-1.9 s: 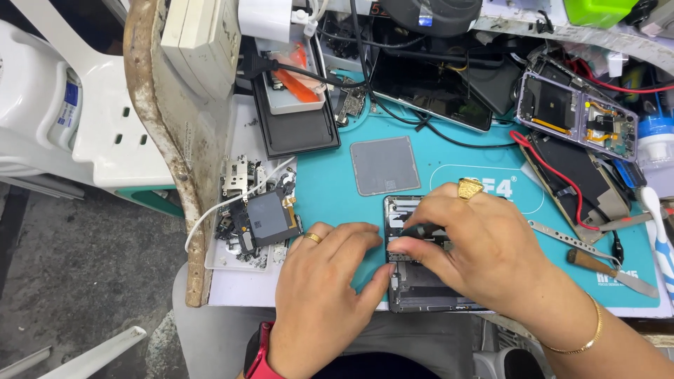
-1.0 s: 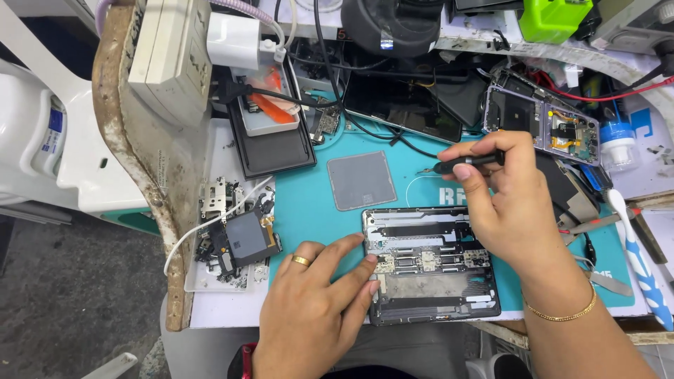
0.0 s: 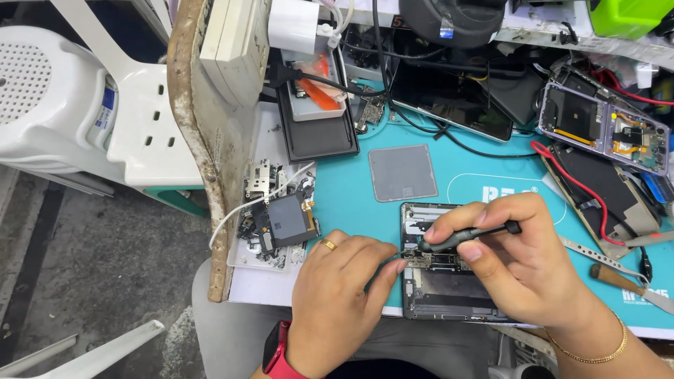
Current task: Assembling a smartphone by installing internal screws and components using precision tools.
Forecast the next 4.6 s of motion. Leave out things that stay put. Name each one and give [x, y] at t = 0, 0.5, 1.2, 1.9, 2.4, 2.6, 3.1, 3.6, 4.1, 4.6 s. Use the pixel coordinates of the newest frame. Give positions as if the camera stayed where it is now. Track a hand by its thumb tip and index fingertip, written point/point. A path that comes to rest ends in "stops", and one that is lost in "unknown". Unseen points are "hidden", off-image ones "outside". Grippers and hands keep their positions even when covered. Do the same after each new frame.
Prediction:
dark precision screwdriver: [463, 237] [462, 237] [478, 229] [475, 235] [453, 245] [452, 243] [458, 240] [462, 240] [458, 242] [473, 245]
left hand: [402, 259]/[392, 258] [393, 254]/[394, 254] [394, 253]/[395, 246] [391, 253]/[394, 245] [389, 250]/[394, 243] [388, 250]/[392, 243] [388, 250]/[393, 245] [387, 249]/[393, 240] [400, 257]/[394, 261] [399, 259]/[389, 270]
right hand: [470, 247]/[487, 230] [470, 246]/[485, 229] [486, 239]/[507, 218] [470, 245]/[479, 214] [456, 252]/[447, 228] [461, 255]/[446, 229] [451, 262]/[458, 226] [444, 259]/[464, 225] [438, 261]/[461, 228] [470, 256]/[493, 235]

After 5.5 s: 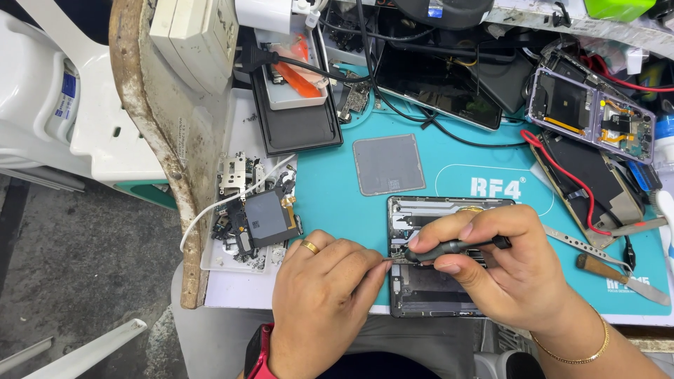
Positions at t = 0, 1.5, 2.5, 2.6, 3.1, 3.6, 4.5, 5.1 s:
dark precision screwdriver: [453, 247] [444, 239] [440, 240] [442, 241] [446, 236] [462, 230] [424, 246] [424, 244]
left hand: [388, 258]/[376, 269] [419, 306]/[395, 252] [378, 278]/[387, 251] [380, 276]/[388, 251] [382, 276]/[390, 251] [385, 278]/[397, 250] [362, 272]/[382, 250] [352, 271]/[375, 245]
right hand: [448, 259]/[470, 237] [426, 266]/[452, 218] [429, 255]/[438, 225] [429, 264]/[443, 223] [421, 260]/[450, 217] [441, 245]/[470, 203] [430, 258]/[431, 236] [411, 273]/[436, 224]

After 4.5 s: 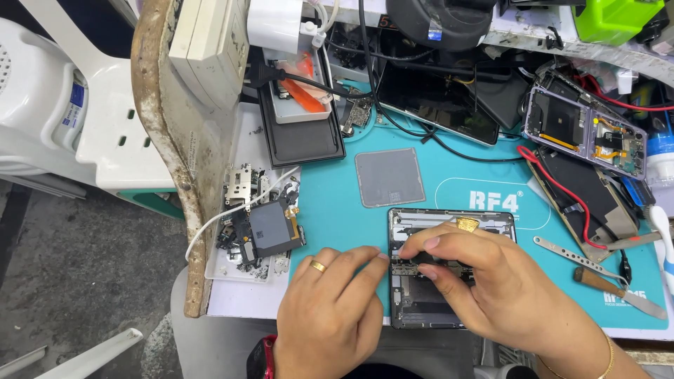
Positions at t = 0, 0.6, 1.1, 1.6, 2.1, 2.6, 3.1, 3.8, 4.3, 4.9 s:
dark precision screwdriver: [423, 257] [424, 254] [426, 253] [432, 250] [432, 250] [480, 227] [328, 257] [316, 231] [276, 253] [260, 265]
left hand: [363, 282]/[383, 260] [353, 280]/[376, 255] [351, 278]/[374, 252] [354, 278]/[374, 253] [372, 310]/[383, 297] [217, 306]/[233, 283] [213, 284]/[231, 277] [216, 287]/[235, 270] [216, 279]/[228, 274] [229, 280]/[248, 253]
right hand: [430, 268]/[431, 247] [411, 283]/[435, 236] [419, 274]/[430, 238] [420, 271]/[434, 236] [425, 262]/[434, 238] [470, 240]/[498, 180] [342, 273]/[305, 229] [328, 243]/[310, 194] [292, 265]/[264, 236] [286, 274]/[255, 259]

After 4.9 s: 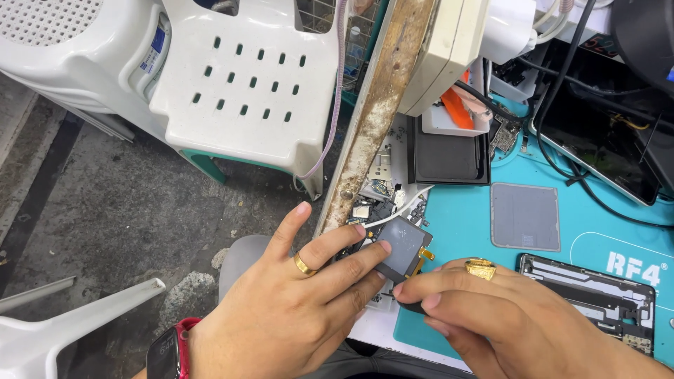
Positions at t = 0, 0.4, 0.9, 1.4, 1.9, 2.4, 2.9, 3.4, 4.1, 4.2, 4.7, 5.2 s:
dark precision screwdriver: [417, 305] [415, 302] [611, 335] [663, 357] outside outside outside [660, 358] [654, 346] [654, 345] [649, 336] [631, 377]
left hand: [363, 306]/[383, 279] [364, 311]/[384, 279] [398, 335]/[394, 295] [558, 361]/[539, 348] [551, 353]/[543, 358] [549, 349]/[543, 355] [549, 348]/[540, 351] [538, 360]/[527, 318] stops
right hand: [438, 320]/[428, 304] [438, 317]/[430, 300] [611, 346]/[636, 293] [638, 358]/[666, 319] [643, 362]/[673, 325] [638, 363]/outside [639, 365]/outside [602, 355]/[666, 329] [605, 342]/[656, 309] [608, 339]/[655, 308] [603, 330]/[647, 296] [594, 366]/[599, 345]

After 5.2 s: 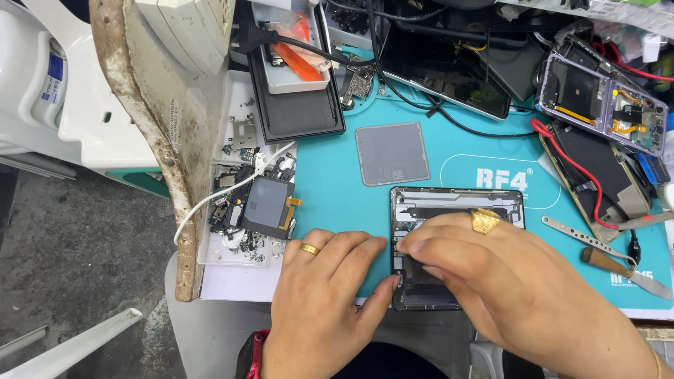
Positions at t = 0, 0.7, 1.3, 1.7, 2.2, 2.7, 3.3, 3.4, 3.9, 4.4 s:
dark precision screwdriver: [423, 263] [420, 248] [425, 247] outside [655, 255] [670, 258] outside stops
opened foldable phone chassis: [457, 249] [457, 249] [457, 249] [468, 250] [476, 253] [481, 255] [468, 252] [467, 253] [461, 251] [461, 249]
left hand: [398, 274]/[383, 244] [396, 275]/[382, 245] [397, 276]/[384, 246] [396, 272]/[387, 245] [459, 231]/[462, 204] [456, 231]/[475, 210] [452, 327]/[464, 250] [449, 327]/[463, 236] [449, 329]/[440, 222] [440, 326]/[462, 279]
right hand: [433, 269]/[416, 246] [425, 267]/[427, 237] [416, 260]/[431, 235] outside/[670, 211] [661, 259]/[644, 235] [670, 260]/outside [593, 262]/[593, 254] [543, 260]/[537, 245] [491, 238]/[483, 209] [520, 309]/[497, 273]

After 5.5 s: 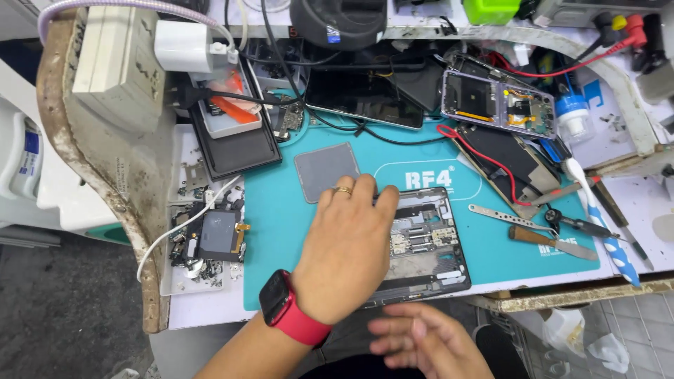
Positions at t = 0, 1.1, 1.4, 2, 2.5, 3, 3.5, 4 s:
opened foldable phone chassis: [405, 247] [391, 216] [388, 222] [397, 291] [339, 283] [359, 301] [353, 298] [369, 285]
left hand: [371, 224]/[385, 208] [386, 311]/[378, 162] [419, 309]/[375, 163] [399, 331]/[393, 249] [333, 319]/[341, 232] [313, 359]/[340, 275] [339, 331]/[346, 265] [323, 367]/[355, 263]
right hand: [415, 323]/[386, 311] [370, 322]/[391, 261] [378, 323]/[398, 272] [431, 319]/[409, 249] [474, 204]/[472, 138] [429, 327]/[421, 308] [420, 321]/[411, 298] [431, 309]/[416, 276]

